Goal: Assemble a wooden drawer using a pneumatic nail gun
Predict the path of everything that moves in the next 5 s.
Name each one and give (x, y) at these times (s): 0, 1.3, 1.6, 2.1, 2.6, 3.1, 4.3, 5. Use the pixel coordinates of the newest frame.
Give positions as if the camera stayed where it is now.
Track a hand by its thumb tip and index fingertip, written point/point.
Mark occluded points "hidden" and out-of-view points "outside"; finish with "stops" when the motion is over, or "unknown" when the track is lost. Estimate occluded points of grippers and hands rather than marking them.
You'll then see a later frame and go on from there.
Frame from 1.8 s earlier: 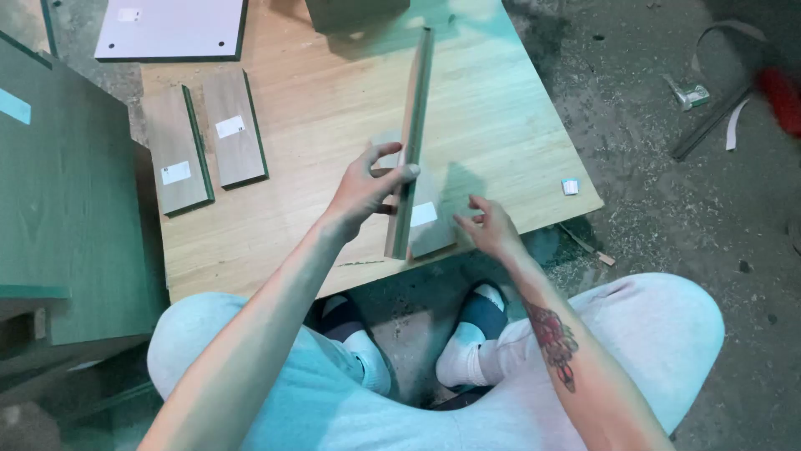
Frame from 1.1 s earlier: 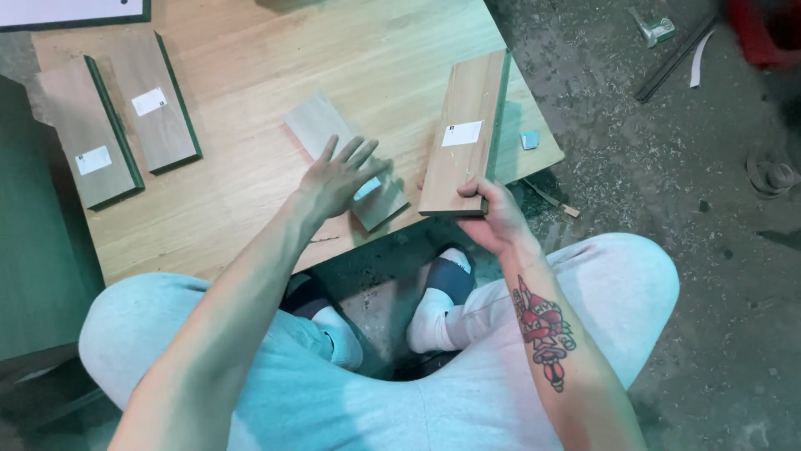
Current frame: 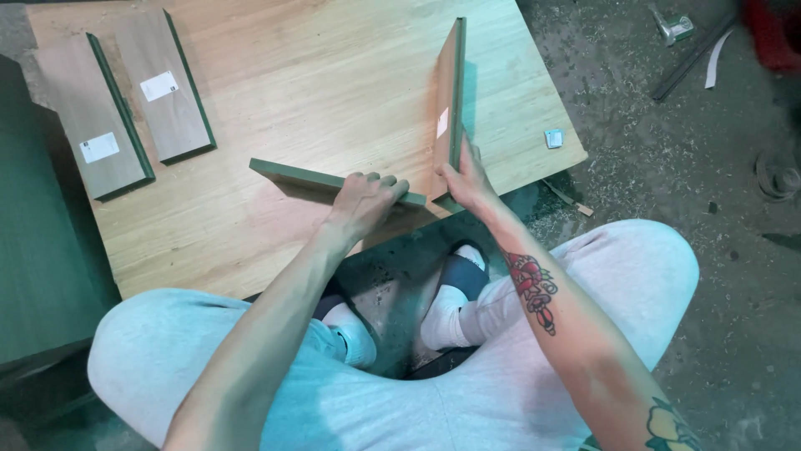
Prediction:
long wooden board with white label: (451, 103) (445, 91) (433, 95) (433, 95) (433, 95) (433, 95) (441, 102) (441, 111)
short wooden board with white label: (335, 190) (376, 184) (388, 179) (404, 170) (366, 173) (339, 184) (355, 176) (358, 179)
teal pneumatic nail gun: hidden hidden hidden (610, 314) (603, 202) (557, 151) (522, 143) (522, 143)
left hand: (397, 203)/(398, 191) (435, 187)/(428, 170) (421, 189)/(430, 159) (413, 194)/(424, 163) (415, 188)/(421, 164) (406, 188)/(415, 167) (416, 181)/(419, 162) (423, 159)/(423, 161)
right hand: (433, 167)/(455, 122) (453, 200)/(452, 175) (514, 204)/(512, 167) (570, 322)/(618, 301) (569, 220)/(571, 170) (553, 177)/(524, 148) (445, 187)/(446, 173) (449, 177)/(444, 177)

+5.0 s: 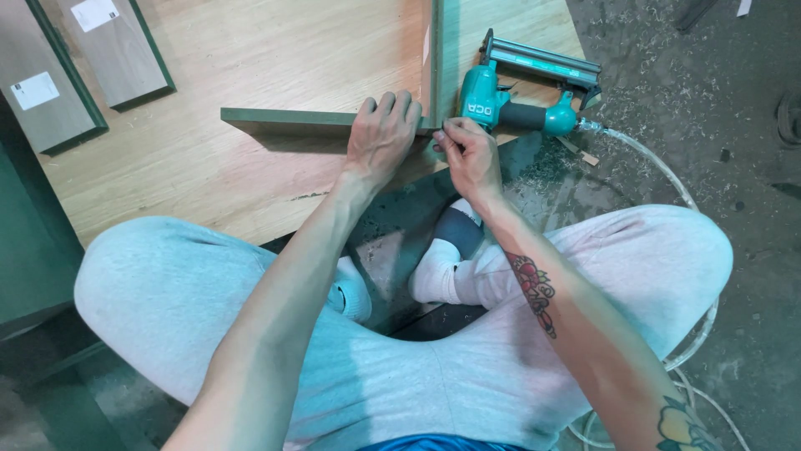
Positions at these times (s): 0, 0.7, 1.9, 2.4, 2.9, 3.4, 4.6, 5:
left hand: (409, 110)/(409, 112) (410, 104)/(410, 112) (411, 116)/(411, 108) (409, 126)/(403, 110) (415, 122)/(407, 108) (411, 114)/(409, 108) (414, 109)/(430, 68) (409, 112)/(424, 67)
right hand: (437, 131)/(433, 131) (434, 132)/(433, 136) (436, 133)/(436, 130) (436, 135)/(440, 102) (437, 136)/(441, 101) (438, 134)/(442, 105) stops

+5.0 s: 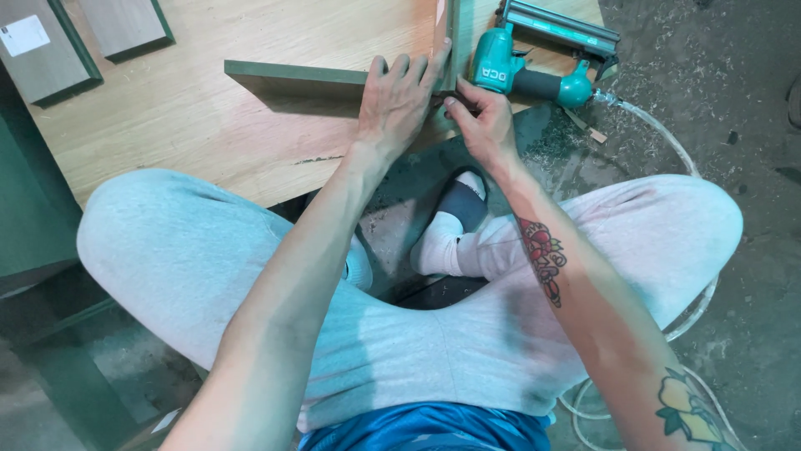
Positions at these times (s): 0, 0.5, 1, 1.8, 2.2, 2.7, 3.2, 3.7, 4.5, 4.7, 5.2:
teal pneumatic nail gun: (542, 61) (542, 61) (542, 61) (542, 61) (545, 64) (587, 78) (516, 133) stops
right hand: (451, 106)/(452, 80) (446, 100)/(456, 98) (450, 102)/(457, 99) (516, 74)/(518, 40) (524, 89)/(530, 33) (596, 31)/(576, 49) (530, 103)/(521, 117) (519, 110)/(505, 125) (522, 109)/(511, 125) stops

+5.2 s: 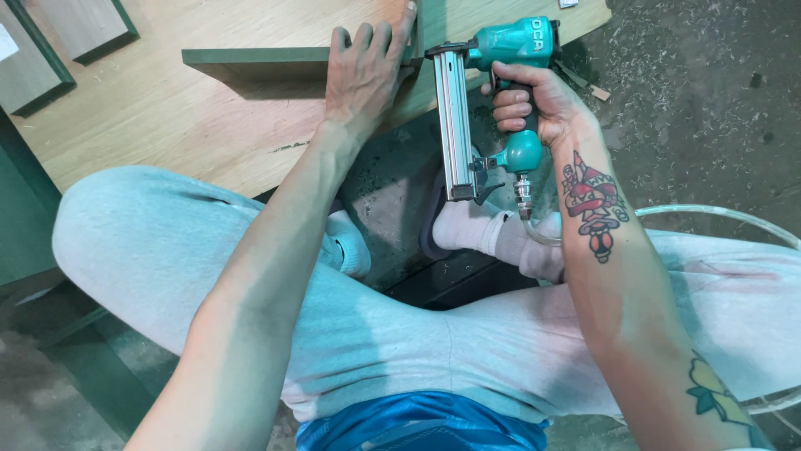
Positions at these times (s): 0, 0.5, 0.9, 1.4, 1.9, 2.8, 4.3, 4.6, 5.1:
teal pneumatic nail gun: (494, 94) (493, 94) (494, 93) (493, 95) (494, 97) (544, 12) hidden (550, 97) (507, 105)
left hand: (402, 44)/(408, 0) (390, 45)/outside (392, 45)/outside (391, 46)/outside (399, 48)/outside (408, 66)/(404, 52) (394, 67)/(403, 34) (381, 83)/(396, 41) (404, 41)/(394, 58)
right hand: (503, 65)/(493, 84) (503, 65)/(493, 84) (502, 65)/(492, 84) (501, 64)/(492, 84) (500, 67)/(497, 87) (526, 38)/outside unknown

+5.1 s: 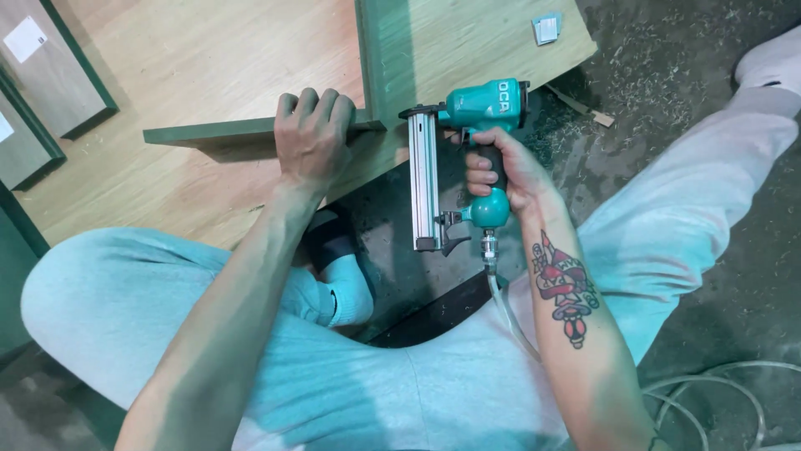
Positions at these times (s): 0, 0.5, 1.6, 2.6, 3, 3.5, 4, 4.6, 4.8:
left hand: (349, 98)/(343, 113) (349, 96)/(344, 109) (354, 94)/(346, 110) (355, 93)/(348, 107) (358, 96)/(349, 108) (366, 102)/(349, 110) (364, 101)/(349, 110) (355, 96)/(348, 109) (354, 95)/(347, 108)
right hand: (476, 129)/(481, 149) (467, 132)/(454, 145) stops

